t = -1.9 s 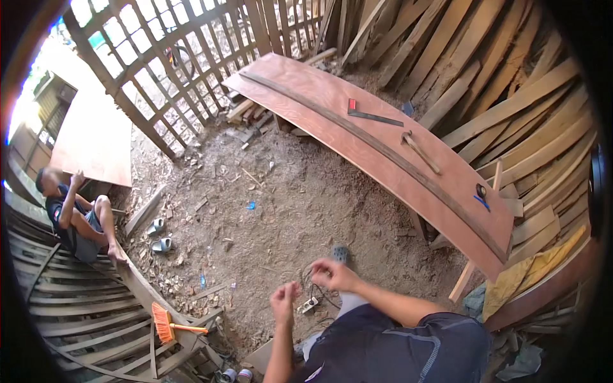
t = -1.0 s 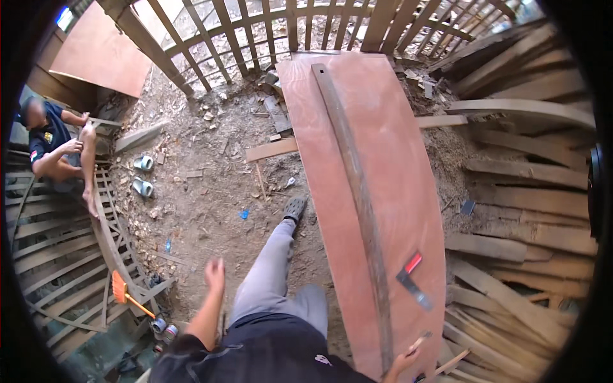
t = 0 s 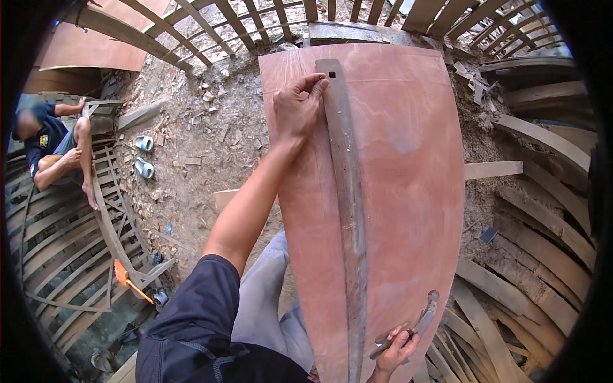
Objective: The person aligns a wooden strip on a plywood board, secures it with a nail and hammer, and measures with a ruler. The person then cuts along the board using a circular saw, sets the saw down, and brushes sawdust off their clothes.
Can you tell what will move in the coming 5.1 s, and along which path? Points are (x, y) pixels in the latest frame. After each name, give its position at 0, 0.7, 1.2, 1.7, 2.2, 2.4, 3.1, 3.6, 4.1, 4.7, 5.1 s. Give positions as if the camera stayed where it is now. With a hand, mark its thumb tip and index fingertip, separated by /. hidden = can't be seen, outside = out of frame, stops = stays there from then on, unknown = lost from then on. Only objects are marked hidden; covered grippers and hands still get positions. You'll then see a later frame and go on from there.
claw hammer with wooden handle: (415, 325) (410, 256) (352, 96) (363, 96) (358, 98) (352, 96) (361, 91) (354, 102) (389, 107) (397, 214) (389, 222)
small nail: (325, 79) (334, 83) stops
left hand: (326, 85)/(320, 80) (335, 90)/(329, 59) (336, 90)/(327, 52) (335, 89)/(326, 57) (347, 70)/(330, 39) (345, 69)/(331, 40) (348, 72)/(329, 41) (350, 69)/(333, 41) (348, 66)/(330, 39) (336, 86)/(334, 78) (346, 102)/(318, 78)
right hand: (405, 333)/(408, 325) (403, 269)/(404, 251) (372, 127)/(377, 110) (374, 130)/(381, 112) (370, 131)/(377, 113) (364, 132)/(372, 113) (368, 124)/(377, 107) (365, 126)/(372, 111) (389, 145)/(396, 135) (386, 243)/(392, 231) (379, 248)/(381, 239)

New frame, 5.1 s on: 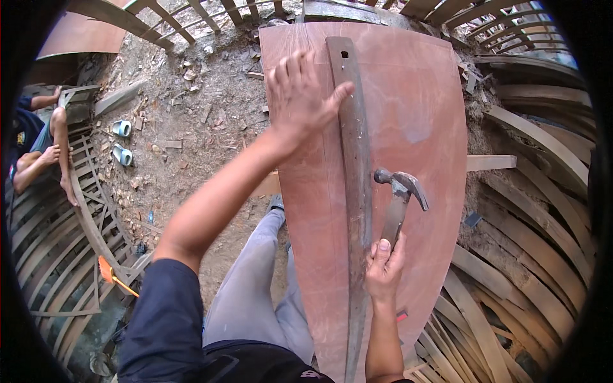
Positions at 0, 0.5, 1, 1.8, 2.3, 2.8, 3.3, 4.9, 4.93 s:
claw hammer with wooden handle: (395, 214) (399, 218) (418, 245) (411, 225) stops
steel try square with red handle: (401, 315) (401, 315) (401, 315) (390, 329) (400, 333) (314, 276) (238, 107) (240, 91) (240, 90)
left hand: (352, 87)/(321, 58) (366, 121)/(326, 68) (307, 149)/(269, 103) (288, 241)/(276, 209) (348, 331)/(365, 313) (293, 259)/(291, 248) (209, 120)/(208, 144) (221, 104)/(219, 85) (221, 104)/(219, 84)
right hand: (383, 240)/(383, 229) (390, 240)/(386, 233) (407, 260)/(422, 247) (379, 339)/(392, 328) (395, 338)/(407, 328) (344, 263)/(337, 241) (422, 234)/(426, 219) (410, 231)/(411, 220) (410, 231)/(411, 220)

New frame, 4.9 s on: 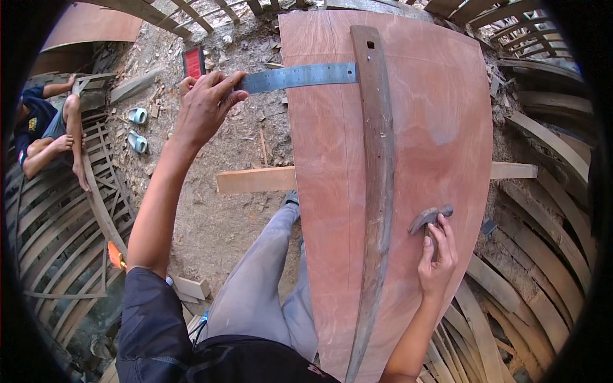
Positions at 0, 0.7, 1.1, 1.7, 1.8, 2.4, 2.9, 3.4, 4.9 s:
claw hammer with wooden handle: (431, 233) (431, 233) (431, 233) (431, 233) (431, 233) (431, 233) (431, 233) (434, 236) (435, 83)
steel try square with red handle: (263, 80) (264, 84) (265, 88) (268, 92) (268, 91) (266, 94) (267, 95) (254, 94) (340, 10)
left hand: (243, 94)/(241, 73) (242, 94)/(243, 73) (242, 97)/(244, 75) (243, 99)/(245, 77) (243, 99)/(245, 77) (243, 99)/(244, 78) (243, 99)/(244, 78) (235, 105)/(226, 88) (366, 35)/(324, 21)
right hand: (430, 238)/(431, 227) (424, 233)/(426, 220) (379, 180)/(385, 159) (374, 168)/(383, 148) (374, 167)/(382, 148) (375, 167)/(381, 150) (376, 168)/(382, 150) (411, 214)/(424, 199) (434, 122)/(438, 111)

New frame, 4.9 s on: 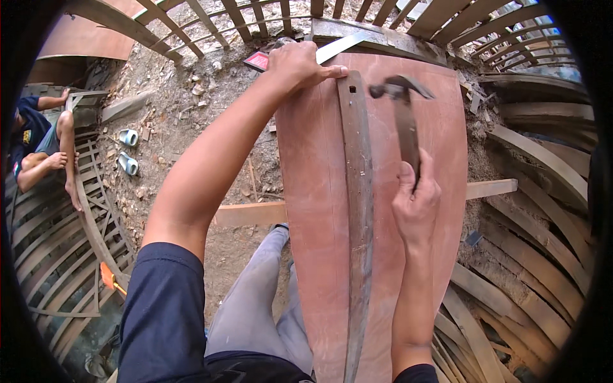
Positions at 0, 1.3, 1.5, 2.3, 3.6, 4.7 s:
claw hammer with wooden handle: (406, 129) (435, 186) (435, 242) (435, 274) (425, 274) (396, 337)
steel try square with red handle: (324, 53) (320, 52) (312, 53) (253, 128) (257, 129) (245, 307)
left hand: (347, 76)/(308, 60) (344, 76)/(305, 59) (330, 71)/(302, 58) (235, 145)/(238, 120) (240, 147)/(243, 120) (234, 337)/(227, 322)
right hand: (406, 161)/(411, 149) (419, 217)/(433, 204) (425, 264)/(437, 256) (423, 288)/(436, 284) (416, 286)/(429, 282) (382, 353)/(398, 351)

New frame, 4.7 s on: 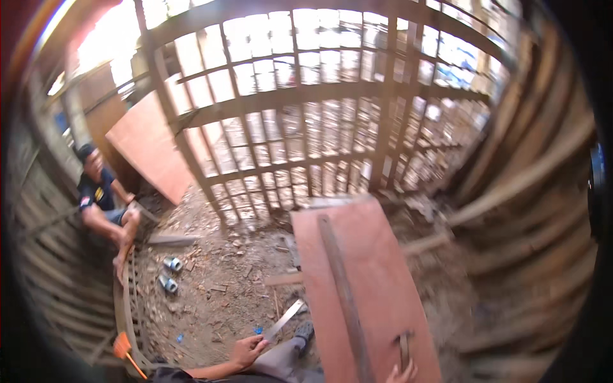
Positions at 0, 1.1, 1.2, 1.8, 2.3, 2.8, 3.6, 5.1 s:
steel try square with red handle: (276, 327) outside outside outside stops
left hand: (266, 344)/(262, 339) (245, 345)/(242, 328) (236, 343)/(232, 329) (263, 320)/(265, 313) (262, 372)/(258, 369) (215, 378)/(207, 372) outside unknown
right hand: (396, 365)/(410, 358) outside outside outside outside outside unknown

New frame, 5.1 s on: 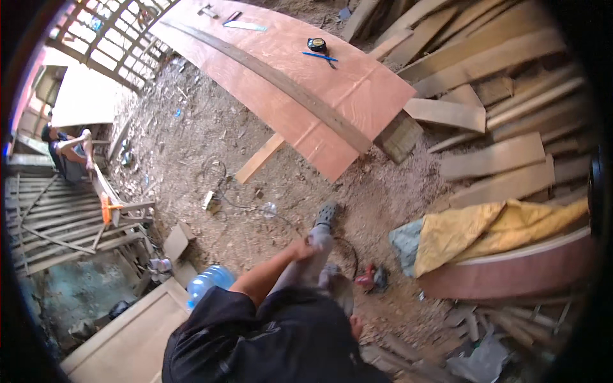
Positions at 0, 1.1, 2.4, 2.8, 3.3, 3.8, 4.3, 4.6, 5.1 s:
red circular saw: (373, 279) (373, 279) (373, 279) (373, 279) (377, 284) (375, 301) (354, 304) (339, 290) (377, 224)
left hand: (316, 250)/(310, 237) (340, 269)/(338, 251) (303, 245)/(300, 247) (299, 286)/(292, 279) (283, 293)/(287, 275) (313, 300)/(317, 285) (257, 241)/(250, 225) (293, 270)/(293, 250) (336, 254)/(346, 237)
right hand: (354, 315)/(354, 317) (355, 277)/(365, 270) (354, 328)/(355, 326) (332, 334)/(334, 332) (371, 270)/(373, 270) (365, 297)/(376, 294) (344, 314)/(357, 300) (347, 300)/(354, 288) (377, 252)/(377, 231)

